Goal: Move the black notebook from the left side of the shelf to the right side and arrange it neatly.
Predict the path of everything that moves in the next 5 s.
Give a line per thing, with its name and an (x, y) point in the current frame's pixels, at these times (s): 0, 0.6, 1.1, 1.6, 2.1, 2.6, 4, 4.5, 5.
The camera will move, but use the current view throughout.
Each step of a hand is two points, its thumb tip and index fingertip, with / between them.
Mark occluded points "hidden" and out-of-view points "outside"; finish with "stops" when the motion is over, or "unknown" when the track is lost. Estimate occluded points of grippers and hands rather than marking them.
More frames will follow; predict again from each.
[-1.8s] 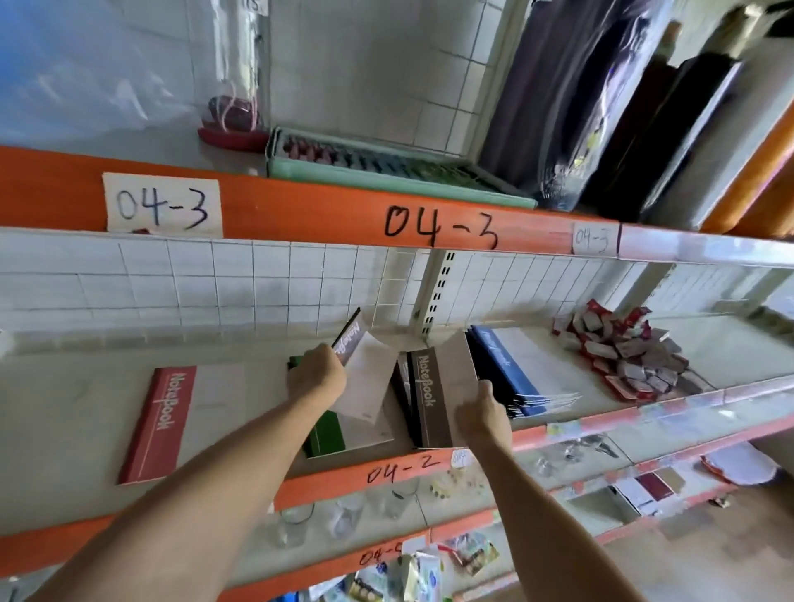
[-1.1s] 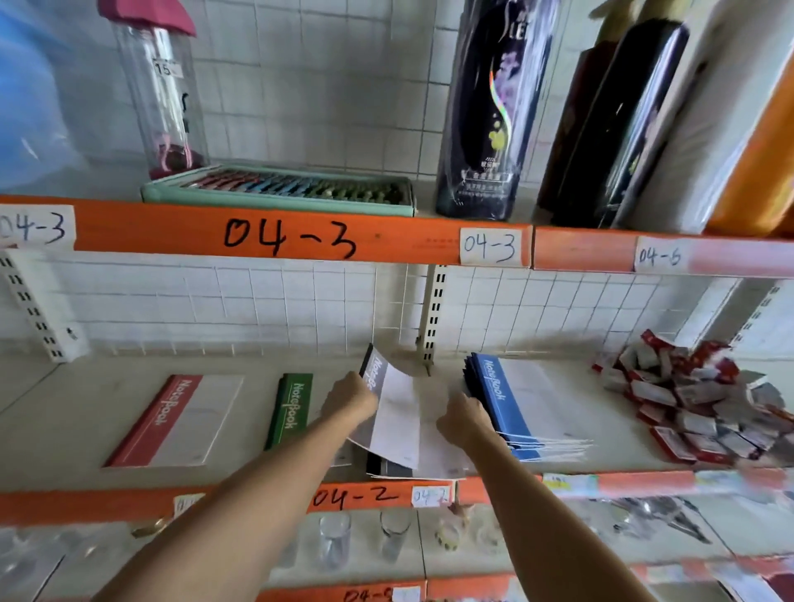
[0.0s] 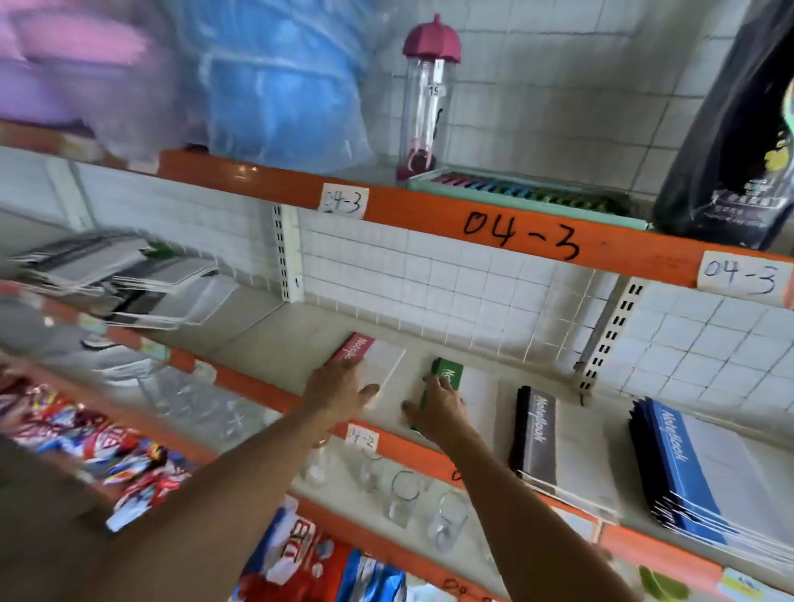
black notebook: (167, 272) (167, 272) (167, 272) (167, 272) (168, 270) (169, 271) (260, 319) (355, 369) (465, 396)
black notebook: (186, 302) (186, 302) (186, 302) (184, 297) (191, 300) (195, 288) (278, 356) (361, 413) (495, 428)
left hand: (379, 385)/(361, 361) (154, 352)/(151, 329) (130, 295)/(126, 284) (145, 269)/(144, 262) (160, 274)/(125, 262) (154, 275)/(130, 258) (208, 324)/(222, 316) (311, 354)/(317, 359) (432, 374)/(430, 380)
right hand: (406, 403)/(425, 376) (183, 375)/(213, 355) (159, 305)/(185, 299) (161, 295)/(211, 295) (175, 297)/(212, 300) (184, 296)/(205, 299) (269, 386)/(276, 385) (353, 445)/(360, 441) (503, 458)/(509, 453)

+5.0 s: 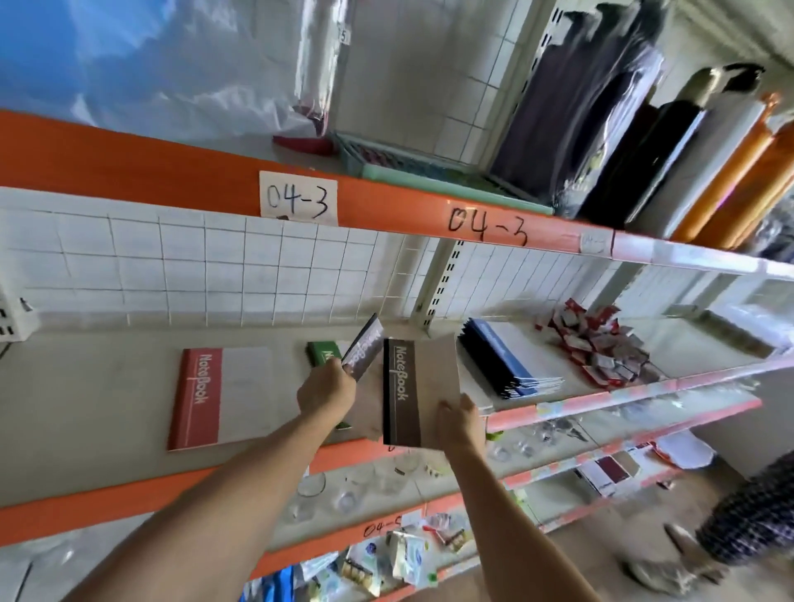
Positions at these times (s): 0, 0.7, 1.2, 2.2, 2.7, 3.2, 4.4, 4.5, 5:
black notebook: (365, 372) (368, 341) (410, 356) (441, 372) stops
black notebook: (421, 391) (443, 374) (458, 383) hidden hidden hidden hidden hidden hidden
left hand: (343, 367)/(337, 373) (352, 336)/(340, 342) (412, 350)/(404, 344) (393, 378)/(373, 359) (221, 448)/(182, 415) outside outside outside outside
right hand: (444, 413)/(442, 405) (466, 378)/(470, 367) (463, 378)/(460, 358) (419, 377)/(422, 346) (250, 449)/(270, 393) outside outside outside outside

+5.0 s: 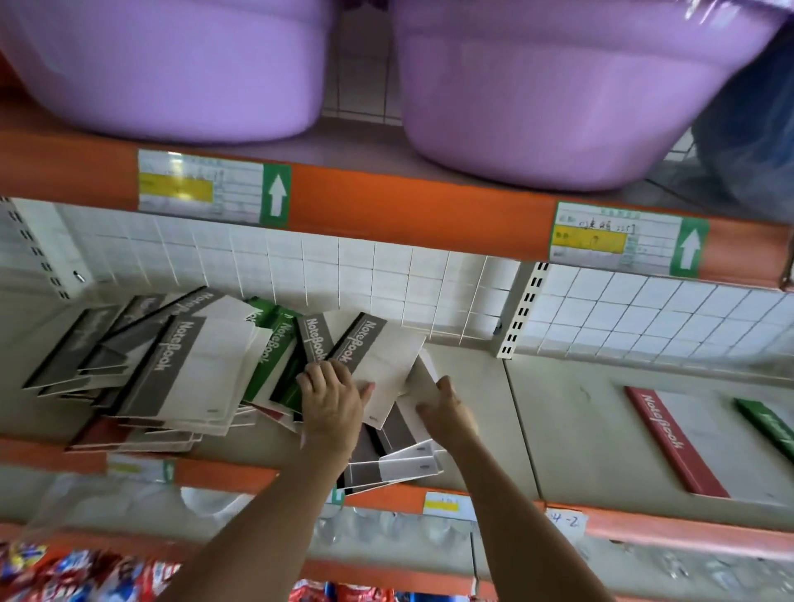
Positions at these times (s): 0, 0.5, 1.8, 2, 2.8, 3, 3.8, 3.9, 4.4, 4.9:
black notebook: (375, 366) (381, 361) (769, 499) outside outside outside outside outside outside outside
black notebook: (412, 407) (409, 417) outside outside outside outside outside outside outside hidden
left hand: (368, 391)/(324, 379) (379, 399)/(328, 354) (706, 502)/(683, 458) (783, 540)/(753, 515) outside outside outside outside outside outside
right hand: (424, 407)/(436, 393) (419, 412)/(433, 397) outside outside outside outside outside outside outside outside

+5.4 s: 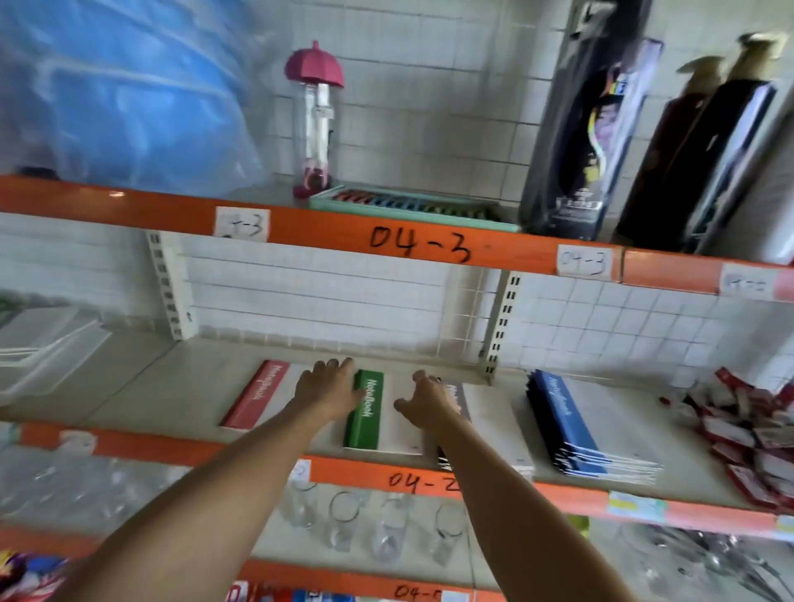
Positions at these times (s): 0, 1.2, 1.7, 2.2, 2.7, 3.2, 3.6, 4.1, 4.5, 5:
black notebook: (2, 331) (2, 331) (2, 331) (60, 358) (36, 377) (53, 379) (48, 385) (13, 402) (21, 450) (83, 522)
left hand: (365, 389)/(350, 366) outside outside outside outside outside outside outside outside (8, 463)/(24, 463)
right hand: (396, 404)/(413, 382) (17, 386)/(64, 364) outside (7, 358)/(53, 372) outside/(69, 384) outside/(64, 390) (22, 390)/(46, 392) outside/(10, 404) outside/(8, 462) (63, 574)/(74, 557)

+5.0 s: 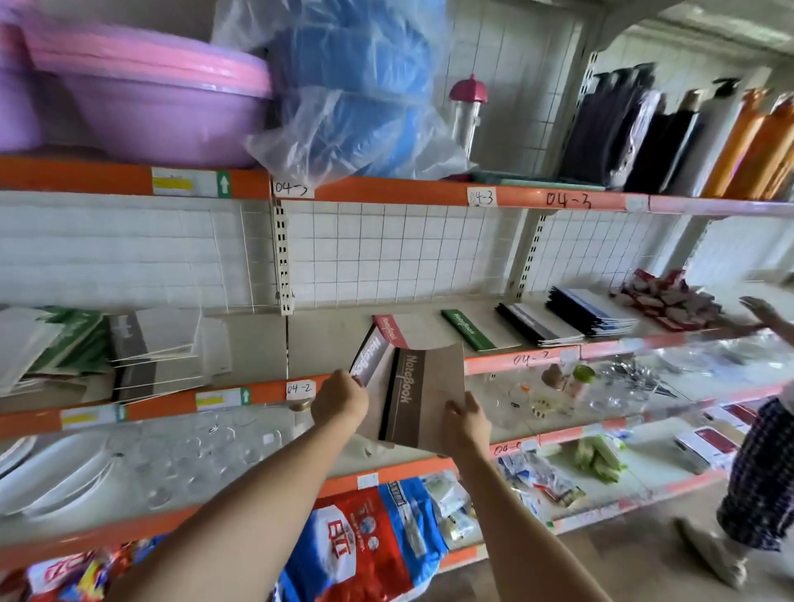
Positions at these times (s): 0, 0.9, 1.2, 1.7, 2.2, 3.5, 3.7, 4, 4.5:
black notebook: (375, 376) (467, 334) (479, 327) (480, 317) (493, 309) (533, 328) stops
black notebook: (423, 397) (516, 338) (531, 330) (547, 318) (541, 327) hidden hidden hidden hidden
left hand: (352, 379)/(344, 384) (462, 321)/(454, 329) (478, 316)/(470, 323) (483, 311)/(476, 312) (501, 304)/(493, 307) (528, 311)/(513, 306) (506, 315)/(486, 304) (461, 320)/(439, 305) (348, 351)/(321, 342)
right hand: (454, 410)/(449, 404) (541, 345)/(537, 339) (553, 335)/(553, 334) (569, 313)/(570, 310) (555, 322)/(552, 312) (548, 313)/(544, 303) (521, 318)/(516, 305) (474, 327)/(470, 307) (366, 354)/(366, 331)

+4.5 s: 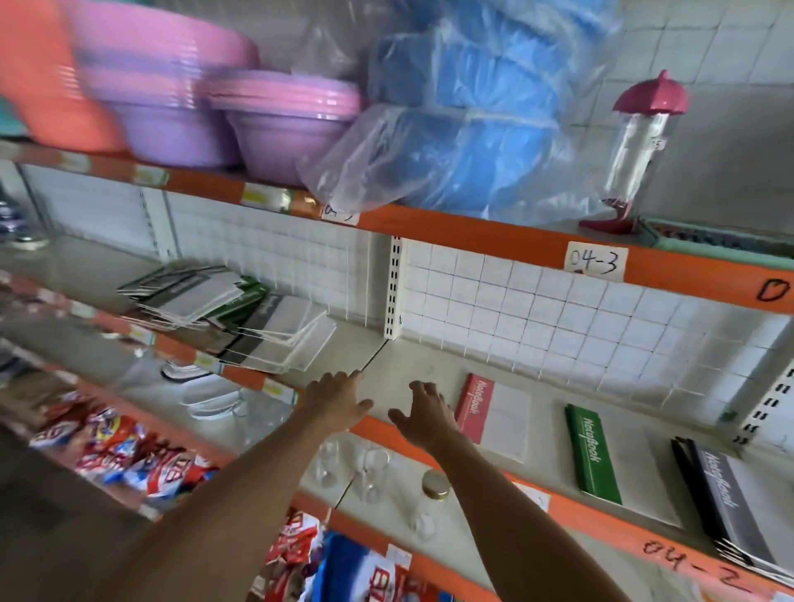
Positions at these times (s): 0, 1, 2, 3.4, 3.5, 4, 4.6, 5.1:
black notebook: hidden hidden (266, 315) (263, 315) (262, 316) (248, 317) (240, 318) (281, 351)
black notebook: (283, 315) (283, 315) (298, 328) (302, 332) (298, 334) (279, 343) (269, 344) (319, 383)
left hand: (372, 399)/(358, 377) (247, 305)/(237, 298) (266, 311)/(261, 305) (264, 318)/(252, 313) (261, 320)/(248, 312) (234, 330)/(231, 316) (219, 316)/(238, 297) (275, 343)/(278, 345)
right hand: (389, 411)/(413, 385) (253, 320)/(272, 308) (278, 325)/(320, 338) (288, 336)/(310, 345) (283, 336)/(307, 347) (272, 341)/(286, 347) (263, 354)/(277, 345) (322, 393)/(334, 392)

